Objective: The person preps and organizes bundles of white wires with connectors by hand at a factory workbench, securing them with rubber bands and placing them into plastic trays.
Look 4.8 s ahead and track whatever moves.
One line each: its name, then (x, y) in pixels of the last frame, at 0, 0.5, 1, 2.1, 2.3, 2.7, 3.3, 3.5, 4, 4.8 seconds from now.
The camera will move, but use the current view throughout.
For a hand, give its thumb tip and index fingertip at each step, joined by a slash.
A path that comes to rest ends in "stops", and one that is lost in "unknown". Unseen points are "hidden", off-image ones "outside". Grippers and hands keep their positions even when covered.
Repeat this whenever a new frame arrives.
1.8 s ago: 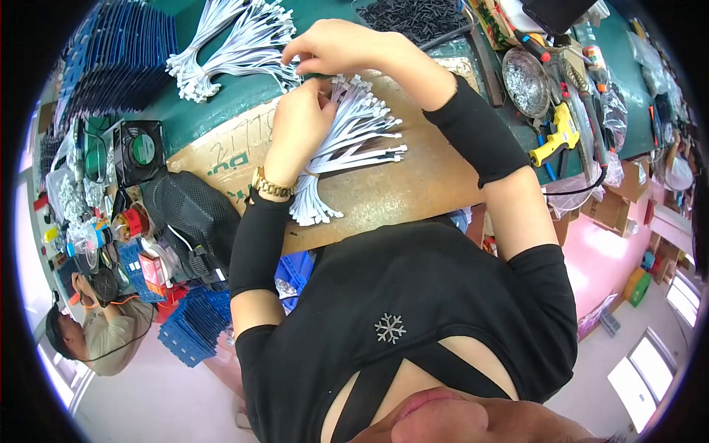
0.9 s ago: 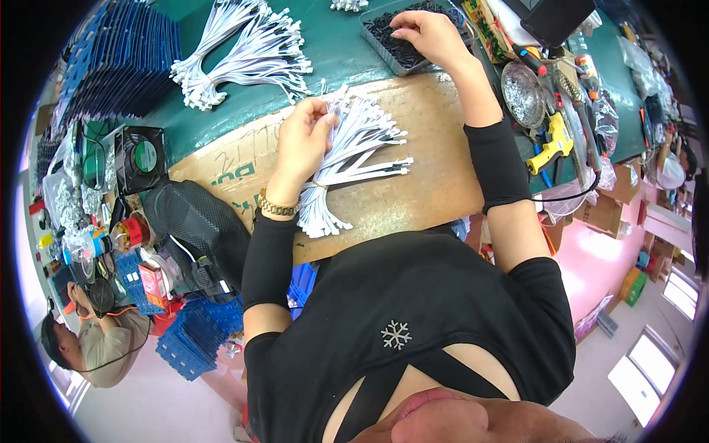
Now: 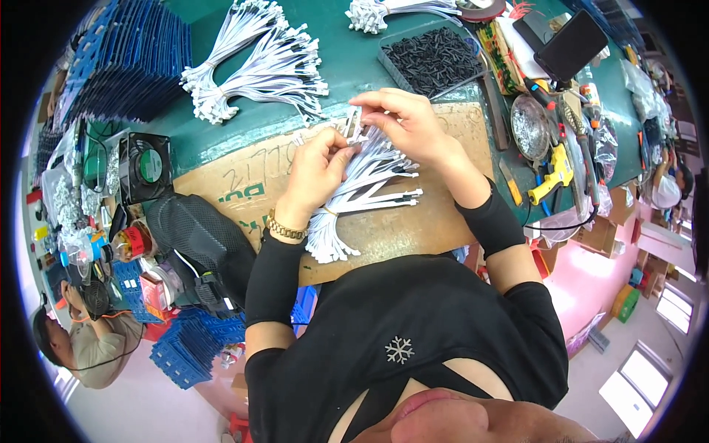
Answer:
left hand: (350, 151)/(346, 153) (351, 153)/(347, 153) (350, 153)/(347, 155) (340, 146)/(336, 150) (345, 146)/(338, 148) (338, 139)/(338, 138) (339, 140)/(339, 145) (347, 148)/(342, 148) (355, 158)/(353, 154) (355, 160)/(355, 154)
right hand: (369, 116)/(354, 102) (366, 122)/(357, 115) (363, 125)/(351, 111) (361, 138)/(339, 116) (355, 140)/(337, 106) (355, 145)/(361, 74) (414, 70)/(415, 64) (414, 66)/(417, 61) (370, 134)/(363, 120) (368, 146)/(364, 137)

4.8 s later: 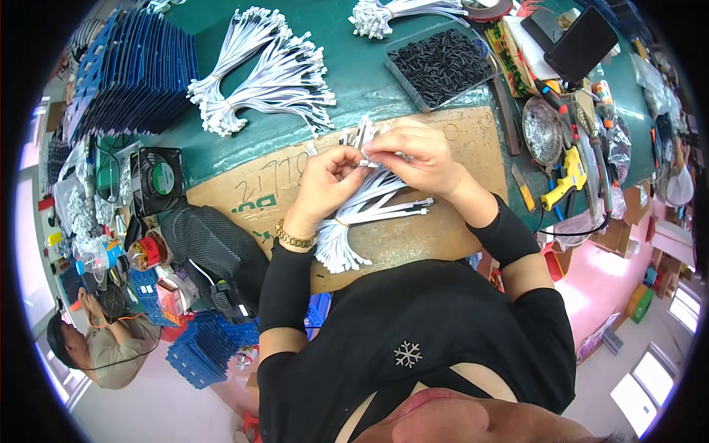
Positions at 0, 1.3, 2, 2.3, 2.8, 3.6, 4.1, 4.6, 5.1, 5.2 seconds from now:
left hand: (365, 169)/(365, 163) (364, 167)/(363, 161) (366, 168)/(366, 163) (363, 169)/(362, 163) (361, 168)/(359, 163) (356, 169)/(356, 162) (357, 168)/(357, 161) stops
right hand: (376, 158)/(372, 149) (380, 139)/(371, 128) (384, 148)/(377, 131) (380, 154)/(372, 122) (381, 153)/(383, 100) (378, 152)/(381, 94) (376, 154)/(375, 102) (367, 160)/(356, 109) (419, 82)/(417, 70) (421, 80)/(421, 71)

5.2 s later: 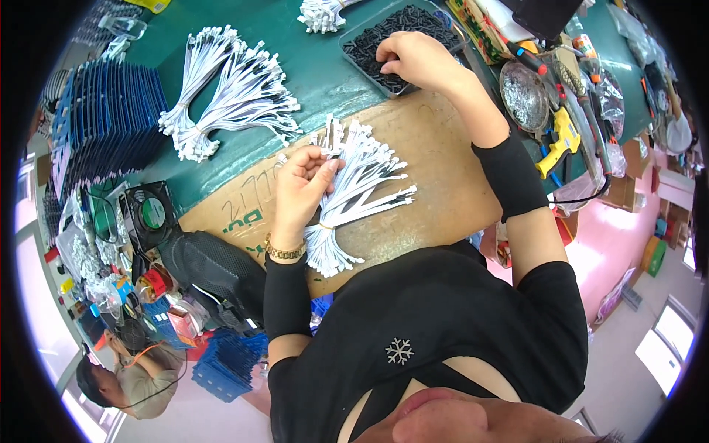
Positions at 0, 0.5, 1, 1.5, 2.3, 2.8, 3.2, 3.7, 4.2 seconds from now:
right hand: (385, 65)/(383, 55) (385, 60)/(385, 55) (336, 140)/(334, 134) (336, 141)/(337, 136) (344, 150)/(340, 141) (350, 152)/(331, 143) (346, 156)/(337, 150) (343, 156)/(336, 155) (346, 161)/(335, 153)

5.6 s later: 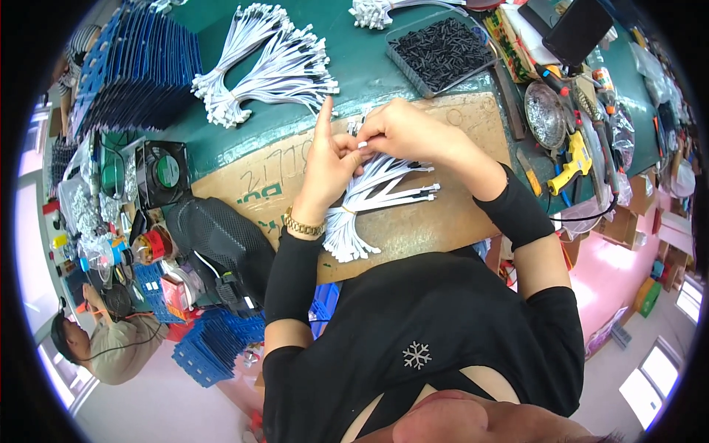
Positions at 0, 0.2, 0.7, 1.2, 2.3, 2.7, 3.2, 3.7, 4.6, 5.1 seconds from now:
left hand: (366, 150)/(327, 103) (365, 149)/(330, 105) (362, 147)/(338, 114) (356, 143)/(338, 112) (358, 135)/(353, 133) (357, 134)/(353, 135) (360, 135)/(356, 134) (360, 134)/(356, 134) (360, 133)/(355, 132) (365, 139)/(360, 132)
right hand: (368, 149)/(360, 141) (375, 135)/(367, 126) (374, 123)/(367, 106) (364, 128)/(347, 104) (430, 67)/(428, 59) (432, 59)/(425, 51) (372, 113)/(365, 108) (368, 112)/(362, 107) (372, 116)/(368, 111) (369, 130)/(368, 120)

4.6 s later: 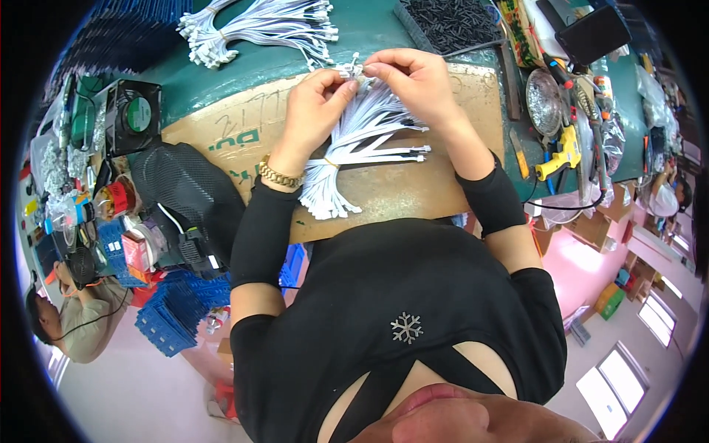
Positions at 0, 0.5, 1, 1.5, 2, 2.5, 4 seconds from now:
right hand: (372, 69)/(367, 64) (365, 82)/(365, 73) (372, 81)/(368, 76) (371, 79)/(369, 70) (369, 82)/(367, 74) (428, 26)/(429, 18) (445, 23)/(438, 12)

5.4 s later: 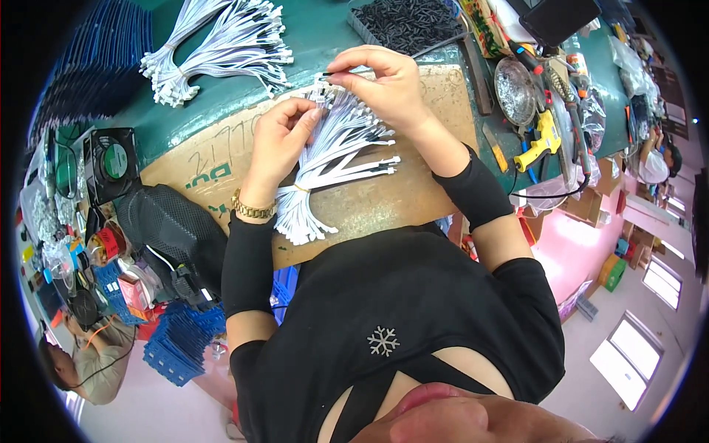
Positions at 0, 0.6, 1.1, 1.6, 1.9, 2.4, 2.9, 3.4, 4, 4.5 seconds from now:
small black tubing sleeve: (328, 75) (322, 82) (334, 73) (330, 88) (330, 91) (330, 94) (330, 93) (327, 93) (325, 92) (332, 98)
right hand: (336, 82)/(333, 70) (328, 86)/(325, 56) (342, 78)/(332, 46) (342, 87)/(330, 75) (339, 86)/(337, 70) (340, 89)/(339, 64) (341, 88)/(336, 53) (340, 87)/(326, 44) (344, 83)/(327, 69) (343, 81)/(343, 66)

